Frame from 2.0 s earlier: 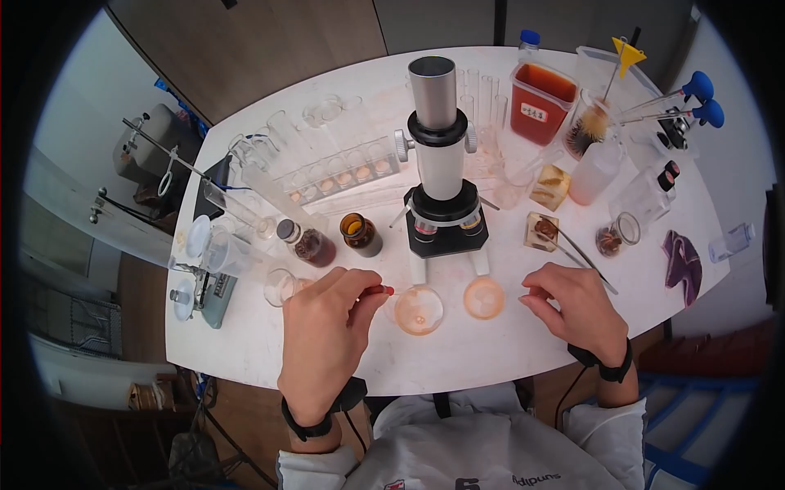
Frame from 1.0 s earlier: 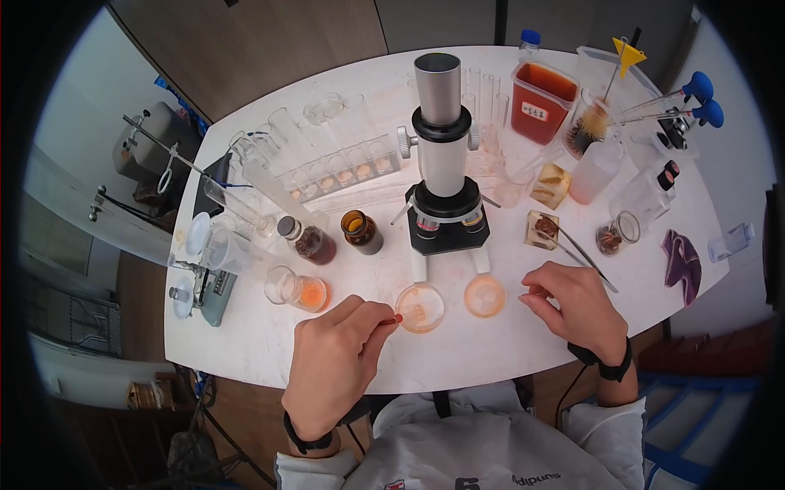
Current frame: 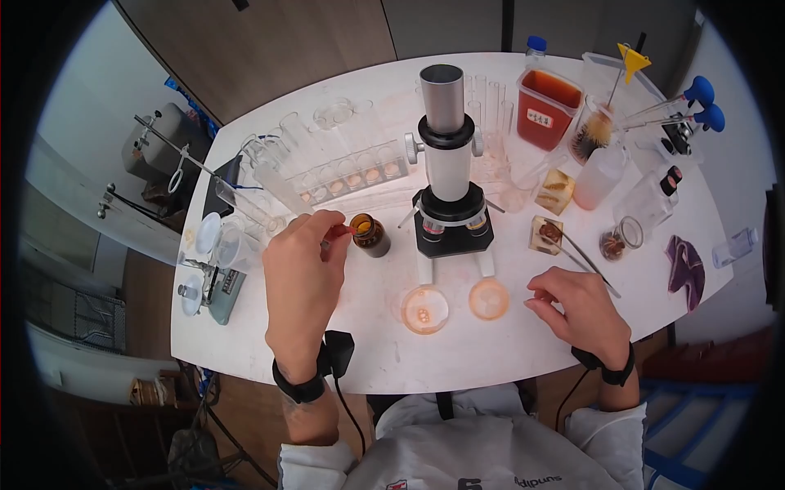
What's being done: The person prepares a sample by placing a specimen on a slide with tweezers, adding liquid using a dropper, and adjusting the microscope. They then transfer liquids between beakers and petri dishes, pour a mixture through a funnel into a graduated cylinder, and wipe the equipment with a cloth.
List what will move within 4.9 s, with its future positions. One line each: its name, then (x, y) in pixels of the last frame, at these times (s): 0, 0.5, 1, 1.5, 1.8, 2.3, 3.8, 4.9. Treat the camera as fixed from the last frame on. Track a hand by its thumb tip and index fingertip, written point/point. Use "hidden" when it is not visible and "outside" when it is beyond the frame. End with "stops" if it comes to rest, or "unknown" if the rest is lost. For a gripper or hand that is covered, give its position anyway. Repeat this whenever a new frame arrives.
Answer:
glass microscope slide: (423, 305) (423, 305) (423, 305) (423, 305) (423, 300) (454, 244) hidden hidden
left hand: (340, 238)/(337, 221) (348, 239)/(344, 222) (400, 312)/(396, 287) (403, 314)/(396, 292) (402, 313)/(395, 293) (431, 260)/(418, 234) (420, 268)/(404, 210) (435, 245)/(421, 199)
right hand: (530, 306)/(538, 295) (528, 305)/(535, 293) (465, 312)/(470, 293) (458, 303)/(458, 288) (460, 307)/(456, 286) (491, 261)/(488, 232) (517, 229)/(513, 188) (478, 239)/(476, 181)

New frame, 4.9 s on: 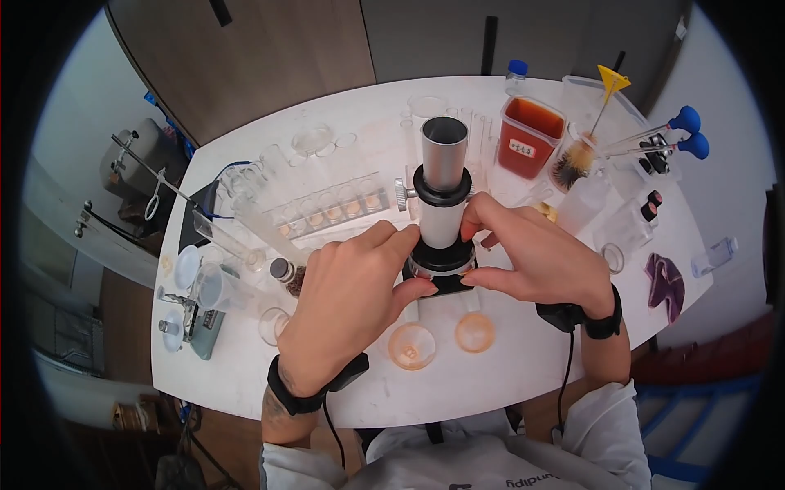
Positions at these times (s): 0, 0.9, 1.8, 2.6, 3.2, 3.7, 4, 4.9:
left hand: (425, 291)/(411, 246) (412, 264)/(402, 249) (419, 292)/(419, 236) (426, 290)/(413, 240) (425, 291)/(415, 237) (422, 294)/(418, 236) (419, 292)/(416, 237) (398, 318)/(395, 256)

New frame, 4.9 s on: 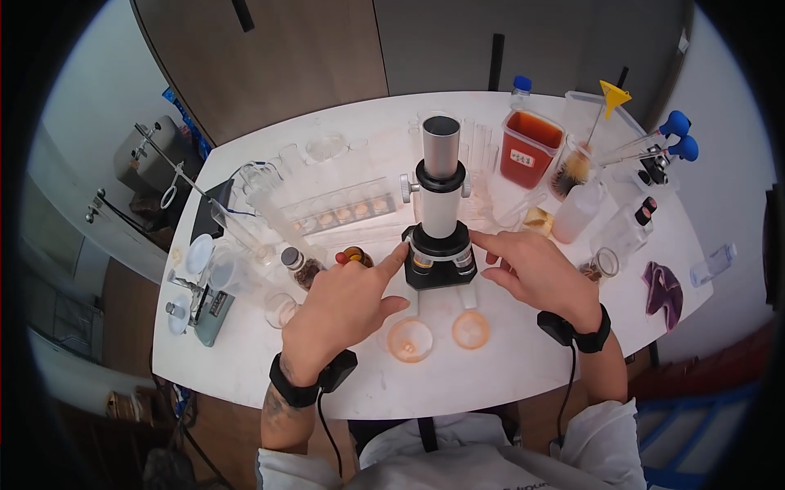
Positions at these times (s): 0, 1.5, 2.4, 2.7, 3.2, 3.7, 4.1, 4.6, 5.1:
glass microscope slide: hidden (453, 285) (401, 333) (398, 335) (406, 330) stops
left hand: (399, 306)/(399, 249) (416, 302)/(406, 283) (365, 352)/(347, 323) (366, 350)/(348, 320) (383, 352)/(371, 321) (380, 358)/(372, 326) (380, 353)/(373, 326) (366, 340)/(363, 321) (343, 274)/(332, 245)
right hand: (489, 274)/(470, 234) (472, 294)/(474, 271) (444, 341)/(428, 325) (449, 345)/(424, 330) (433, 340)/(431, 320) (433, 335)/(435, 315) (495, 328)/(499, 309) stops

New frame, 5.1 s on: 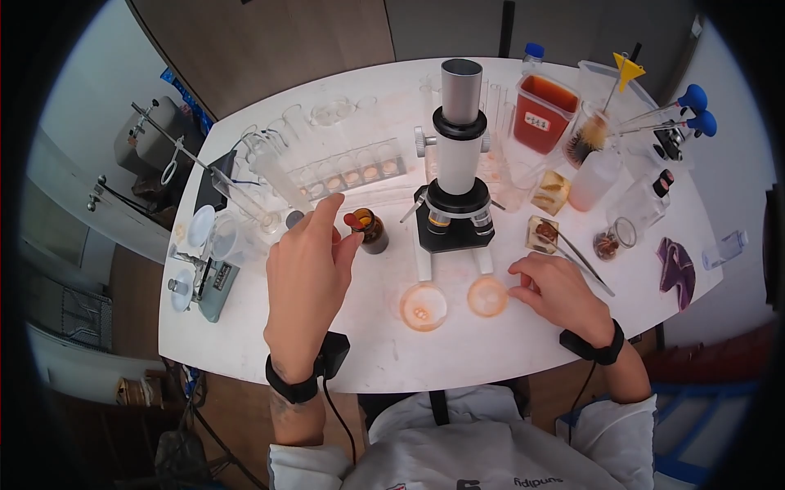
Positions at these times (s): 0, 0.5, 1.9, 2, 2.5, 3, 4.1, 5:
glass dropper with red bulb: (353, 220) (342, 219) (486, 299) (487, 299) (488, 301) (482, 286) (474, 304) (463, 314)
left hand: (351, 236)/(339, 206) (334, 220)/(331, 209) (484, 308)/(484, 297) (485, 307)/(485, 298) (488, 305)/(488, 295) (479, 294)/(480, 278) (471, 311)/(472, 292) (455, 327)/(447, 319)

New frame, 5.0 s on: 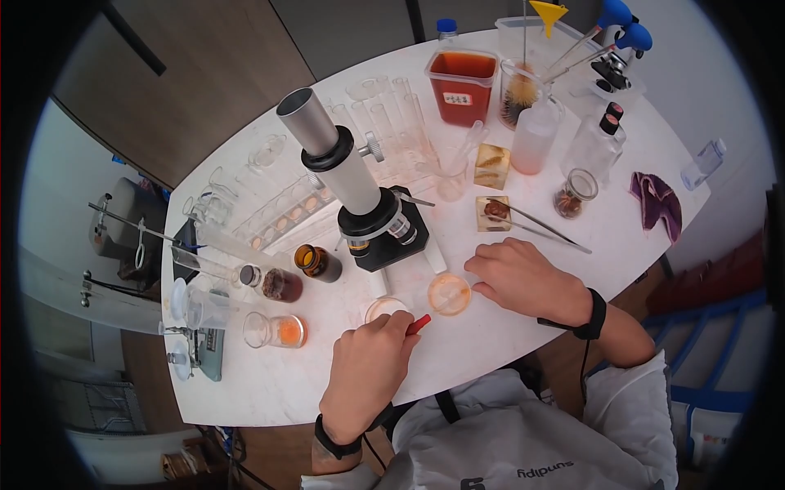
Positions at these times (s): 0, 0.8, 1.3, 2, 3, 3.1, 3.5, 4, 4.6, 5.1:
glass dropper with red bulb: (423, 321) (270, 284) (280, 274) (301, 247) (301, 247) (301, 247) (301, 247) (301, 247) hidden hidden
glass microscope slide: (450, 293) (450, 293) (450, 293) (450, 293) (406, 237) (406, 237) (402, 239) (397, 235) hidden hidden
left hand: (416, 337)/(405, 330) (254, 305)/(246, 295) (261, 287)/(260, 281) (279, 281)/(265, 257) (371, 310)/(355, 257) (372, 310)/(357, 257) (368, 307)/(354, 252) (363, 300)/(344, 241) (348, 269)/(326, 205) (363, 258)/(339, 217)
right hand: (479, 289)/(483, 277) (482, 291)/(477, 274) (481, 292)/(477, 272) (481, 292)/(473, 274) (435, 241)/(420, 219) (437, 241)/(418, 216) (449, 258)/(422, 222) (447, 254)/(416, 206) (412, 248)/(390, 194) (405, 240)/(390, 196)

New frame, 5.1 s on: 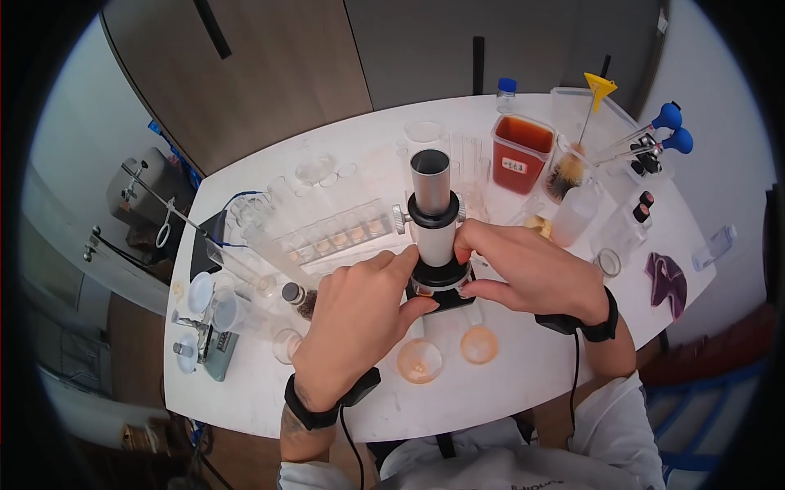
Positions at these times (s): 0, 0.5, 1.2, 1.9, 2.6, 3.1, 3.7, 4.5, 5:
left hand: (428, 304)/(413, 263) (429, 303)/(415, 263) (431, 302)/(413, 269) (444, 310)/(408, 275) (409, 294)/(407, 264) (415, 301)/(406, 269) stops
right hand: (468, 295)/(467, 255) (468, 294)/(465, 256) (471, 293)/(464, 258) (471, 279)/(466, 252) (467, 311)/(463, 259) (471, 299)/(466, 256) (470, 290)/(466, 253) (469, 298)/(463, 256) (468, 297)/(463, 256)

